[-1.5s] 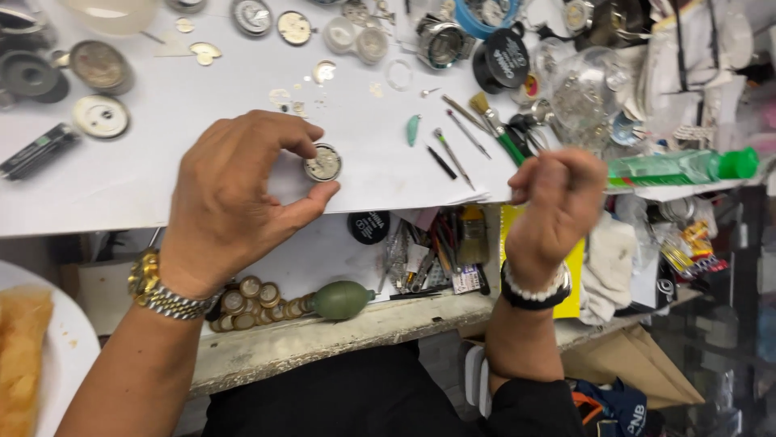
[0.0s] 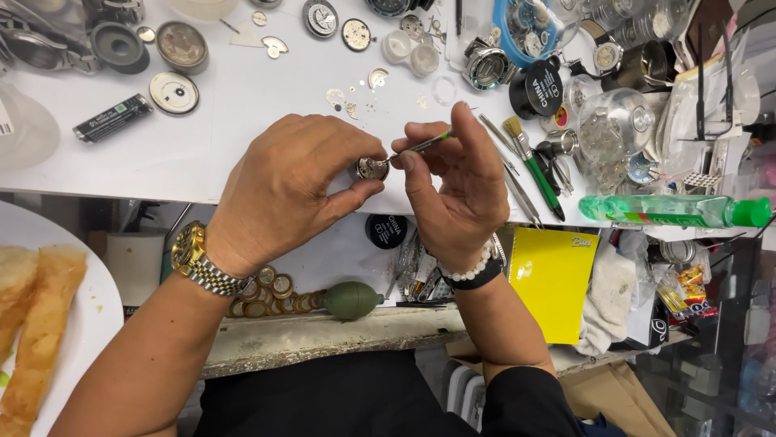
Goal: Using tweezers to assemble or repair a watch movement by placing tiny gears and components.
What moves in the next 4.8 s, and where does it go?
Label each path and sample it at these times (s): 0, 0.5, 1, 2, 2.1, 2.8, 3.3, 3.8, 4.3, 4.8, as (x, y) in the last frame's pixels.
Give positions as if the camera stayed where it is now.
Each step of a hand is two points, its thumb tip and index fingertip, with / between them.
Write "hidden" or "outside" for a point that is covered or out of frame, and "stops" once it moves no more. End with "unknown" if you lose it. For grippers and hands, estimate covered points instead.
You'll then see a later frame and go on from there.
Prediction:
small screwdriver with green band: (421, 144) (418, 148) (415, 150) (410, 154) (409, 155) (409, 156) (408, 151) (408, 153) (410, 148) (501, 159)
left hand: (385, 180)/(375, 155) (382, 178)/(377, 157) (381, 179)/(375, 157) (383, 179)/(376, 159) (382, 181)/(372, 161) (381, 182)/(375, 157) (381, 180)/(373, 157) (381, 180)/(375, 159) (381, 180)/(374, 157) (381, 182)/(378, 113)
right hand: (408, 158)/(465, 115) (401, 162)/(452, 121) (401, 162)/(447, 124) (415, 159)/(441, 128) (403, 160)/(435, 133) (406, 155)/(436, 126) (399, 153)/(429, 128) (403, 157)/(433, 132) (401, 153)/(440, 125) (504, 163)/(507, 154)

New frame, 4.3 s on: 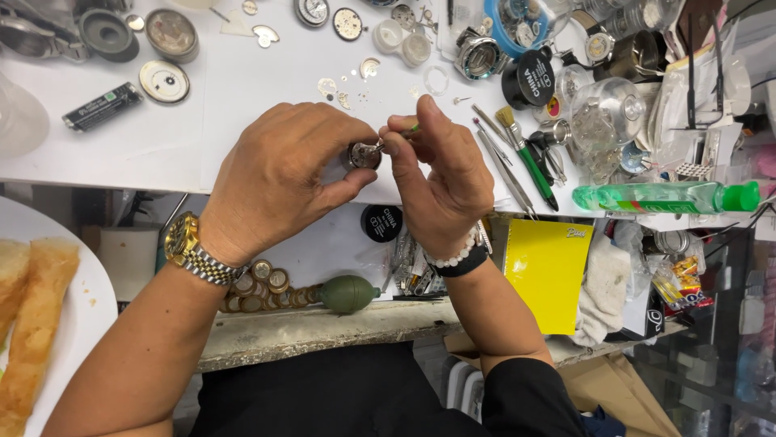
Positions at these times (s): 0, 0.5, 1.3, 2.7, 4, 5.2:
round watch movement in holder: (364, 154) (368, 151) (371, 147) (344, 144) (355, 142) (359, 146)
steel tweezers: (507, 175) (508, 167) (510, 159) (435, 144) (510, 182) (565, 227)
small screwdriver with green band: (403, 134) (494, 147) (488, 164) stops
left hand: (374, 168)/(367, 143) (375, 171)/(370, 99) (373, 164)/(375, 85) (354, 157)/(341, 78) (376, 161)/(358, 115) (373, 160)/(369, 114)
right hand: (393, 140)/(431, 109) (498, 151)/(500, 143) (512, 181)/(519, 160) (394, 147)/(401, 125) (484, 167)/(490, 152) (534, 191)/(515, 161)

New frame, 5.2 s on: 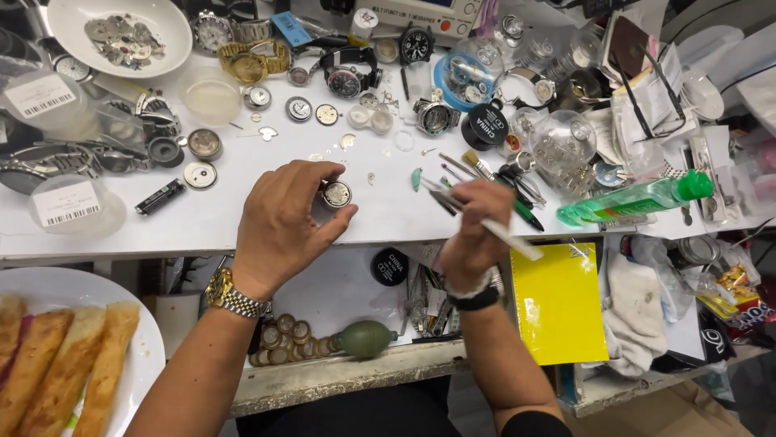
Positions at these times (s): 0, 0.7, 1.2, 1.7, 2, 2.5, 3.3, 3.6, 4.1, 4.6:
steel tweezers: (485, 222) (501, 105) (510, 36) (339, 87) (199, 150) (208, 145) (379, 133) (388, 181) (446, 166) (451, 198)
small round tin of granules: (205, 147) (205, 147) (205, 147) (205, 147) (203, 140) (239, 158) (392, 149) (402, 187) (396, 183) (396, 183)
round clear-topped tin lid: (204, 142) (204, 142) (204, 142) (204, 142) (201, 136) (238, 154) (394, 145) (403, 182) (448, 179) (456, 175)
left hand: (350, 204)/(338, 170) (352, 197)/(334, 169) (345, 202)/(330, 168) (345, 204)/(333, 177) (340, 208)/(323, 187) (338, 205)/(320, 210) (343, 206)/(338, 177) stops

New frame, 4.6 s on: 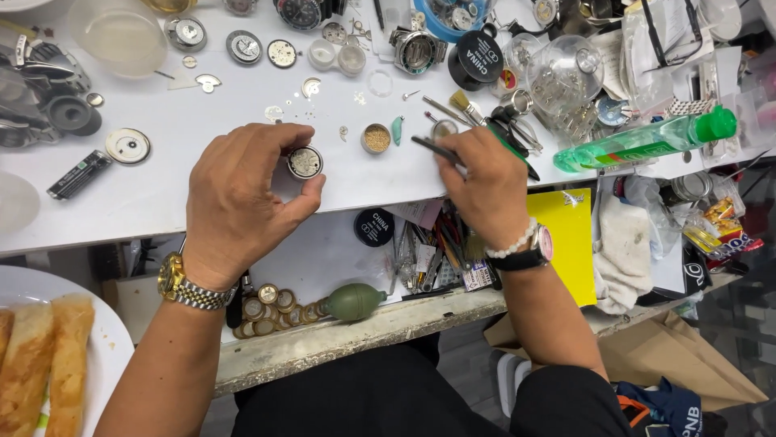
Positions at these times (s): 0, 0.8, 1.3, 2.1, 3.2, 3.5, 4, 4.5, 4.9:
steel tweezers: (439, 151) (430, 133) (494, 138) (392, 191) (406, 194) (446, 201) (442, 130) (436, 119) (509, 146)
teal putty lump: (396, 130) (410, 123) (401, 127) (401, 127) (401, 127) (401, 127) (401, 127) (416, 106) (428, 101)
right hand: (439, 151)/(443, 143) (420, 135)/(419, 122) (492, 123)/(476, 108) (378, 192)/(383, 170) (392, 190)/(394, 175) (430, 192)/(434, 177) (435, 134)/(431, 114) (426, 119)/(426, 106) (490, 133)/(486, 120)

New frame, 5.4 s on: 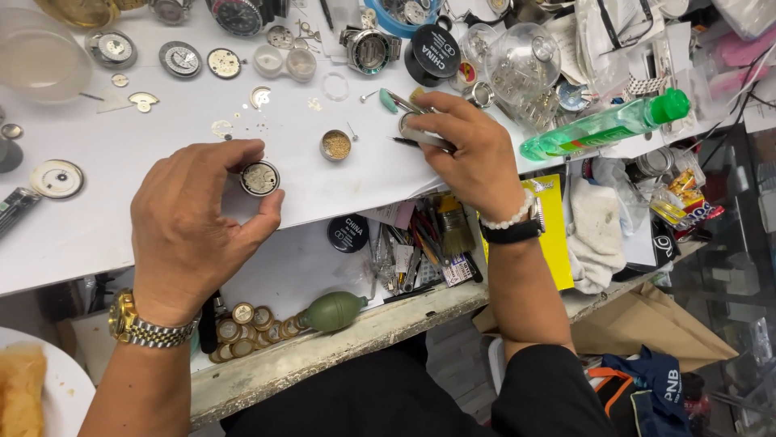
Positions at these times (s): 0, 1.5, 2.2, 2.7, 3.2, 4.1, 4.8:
steel tweezers: (430, 141) (368, 279) (395, 254) (384, 260) (395, 260) (365, 295) (364, 307)
small round tin of granules: (336, 146) (348, 243) (362, 226) (350, 229) (355, 231) (335, 254) (334, 266)
round clear-topped tin lid: (412, 126) (344, 240) (360, 224) (349, 227) (354, 229) (331, 256) (331, 267)
left hand: (273, 184)/(251, 152) (269, 186)/(244, 144) (272, 186)/(248, 146) (268, 186)/(246, 147) (269, 188)/(249, 148) (272, 197)/(221, 125) (277, 198)/(182, 111)
right hand: (434, 146)/(412, 124) (342, 244)/(349, 228) (342, 246)/(354, 234) (332, 252)/(345, 238) (335, 260)/(348, 247) (332, 259)/(345, 245) (326, 273)/(339, 260)

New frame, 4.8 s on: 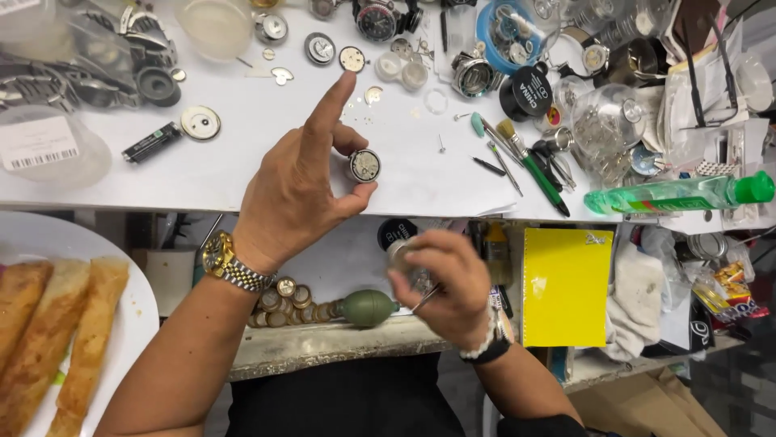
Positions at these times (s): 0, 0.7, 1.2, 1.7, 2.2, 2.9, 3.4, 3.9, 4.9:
steel tweezers: (426, 300) (459, 268) (470, 260) (471, 256) (454, 264) (437, 277) (435, 275) (447, 265) (441, 149)
small round tin of granules: (401, 256) (421, 232) (424, 229) (424, 226) (418, 231) (410, 239) (411, 236) (425, 229) (415, 155)
round clear-topped tin lid: (405, 255) (426, 231) (430, 228) (432, 226) (424, 231) (415, 238) (416, 236) (429, 228) (419, 152)
right hand: (394, 260)/(414, 250) (404, 251)/(423, 241) (406, 250)/(423, 240) (408, 248)/(426, 238) (402, 253)/(429, 238) (406, 247)/(435, 233) (409, 241)/(437, 224) (424, 228)/(451, 207) (410, 171)/(420, 132)

